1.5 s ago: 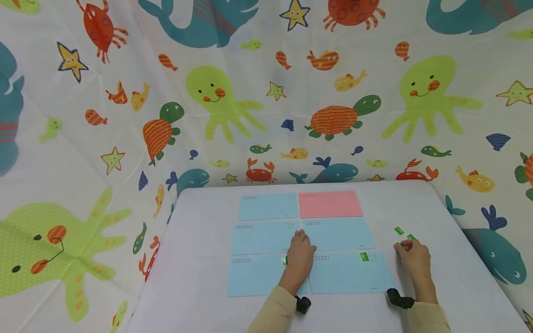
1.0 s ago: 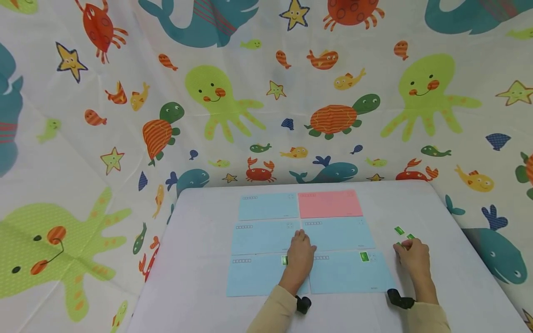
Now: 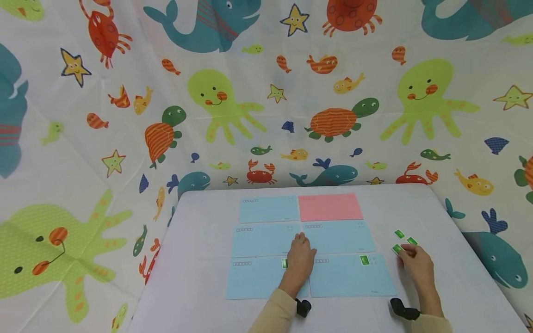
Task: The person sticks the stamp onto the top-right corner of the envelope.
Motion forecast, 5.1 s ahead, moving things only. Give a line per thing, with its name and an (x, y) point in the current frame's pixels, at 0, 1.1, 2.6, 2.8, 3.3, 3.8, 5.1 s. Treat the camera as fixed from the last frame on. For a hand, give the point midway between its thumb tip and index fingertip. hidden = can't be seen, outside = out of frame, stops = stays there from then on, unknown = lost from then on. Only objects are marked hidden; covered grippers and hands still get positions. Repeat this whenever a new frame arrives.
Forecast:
green postage stamp: (397, 249) (388, 244) (373, 232) (369, 230) (363, 222) (359, 224) (354, 227)
right hand: (401, 251) (391, 244) (373, 229) (369, 226) (362, 221) (359, 222) (353, 226)

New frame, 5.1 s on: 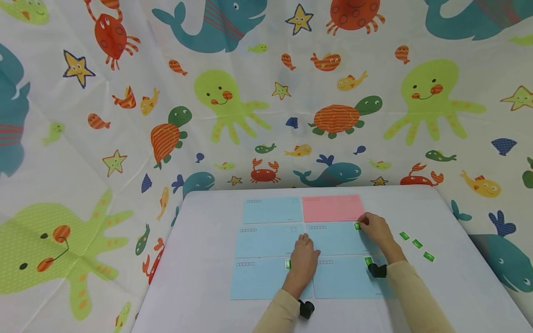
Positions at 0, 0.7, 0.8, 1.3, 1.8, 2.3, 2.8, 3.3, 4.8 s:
left hand: (310, 247) (311, 245) (311, 244) (311, 245) (311, 244) (311, 244) (312, 238) (279, 234) (234, 255)
right hand: (357, 224) (357, 224) (356, 225) (355, 225) (356, 223) (359, 224) (367, 224) (380, 223) (403, 233)

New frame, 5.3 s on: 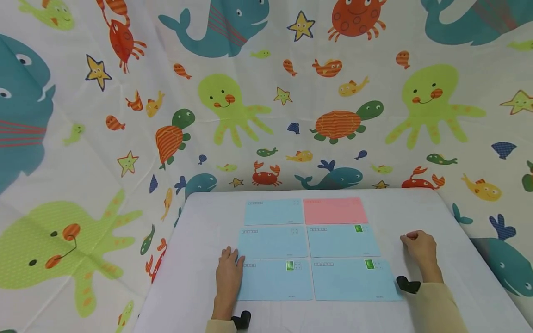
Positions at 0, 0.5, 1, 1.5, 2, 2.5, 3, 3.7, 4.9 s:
green postage stamp: hidden hidden hidden (398, 234) (395, 230) (393, 230) (389, 229) (373, 219) (332, 215)
right hand: (405, 239) (405, 238) (403, 235) (402, 234) (398, 230) (394, 226) (389, 224) (374, 217) (331, 214)

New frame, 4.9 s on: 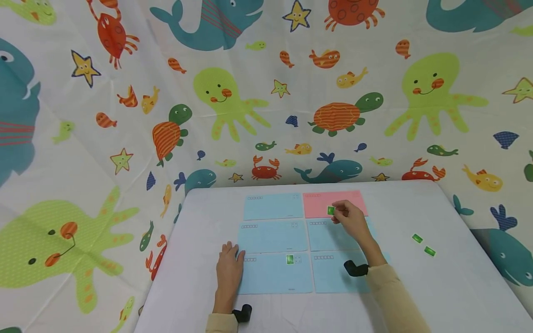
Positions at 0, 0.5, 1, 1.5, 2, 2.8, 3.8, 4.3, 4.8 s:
green postage stamp: (331, 210) (308, 217) (293, 222) (287, 223) stops
right hand: (330, 209) (306, 215) (291, 219) (285, 222) (285, 222) (284, 223) (283, 225) (285, 223) (288, 225)

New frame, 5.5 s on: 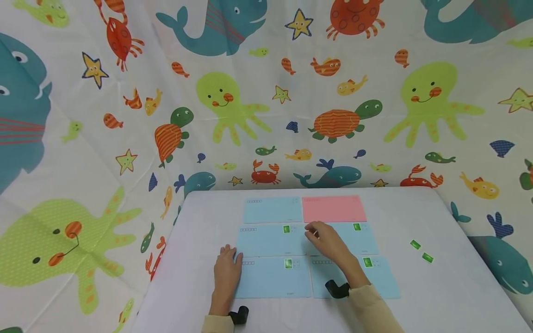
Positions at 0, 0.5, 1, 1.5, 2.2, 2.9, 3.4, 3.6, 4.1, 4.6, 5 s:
green postage stamp: (416, 244) (416, 244) (416, 244) (416, 244) hidden hidden (415, 241) (414, 241) (414, 240) (414, 236) (408, 227)
left hand: (232, 253) (233, 236) (241, 218) (245, 220) stops
right hand: (301, 233) (319, 236) (338, 243) (359, 247) (409, 240) (416, 240) (417, 245) (416, 245) (418, 245) (415, 235) (406, 227)

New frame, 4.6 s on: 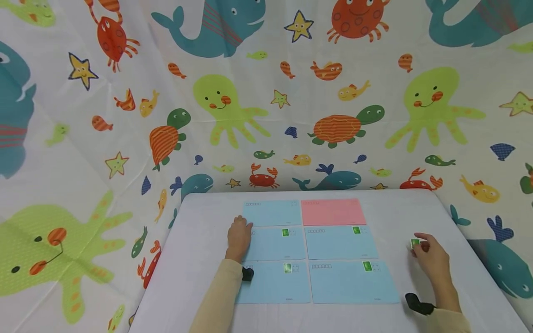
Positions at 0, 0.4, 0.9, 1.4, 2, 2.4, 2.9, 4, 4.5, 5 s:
green postage stamp: (415, 243) (408, 235) (404, 230) (388, 228) (351, 217) (328, 208) (304, 203) (287, 206) stops
right hand: (415, 241) (406, 234) (403, 228) (388, 227) (351, 216) (328, 207) (304, 203) (288, 206) (284, 207) (283, 209)

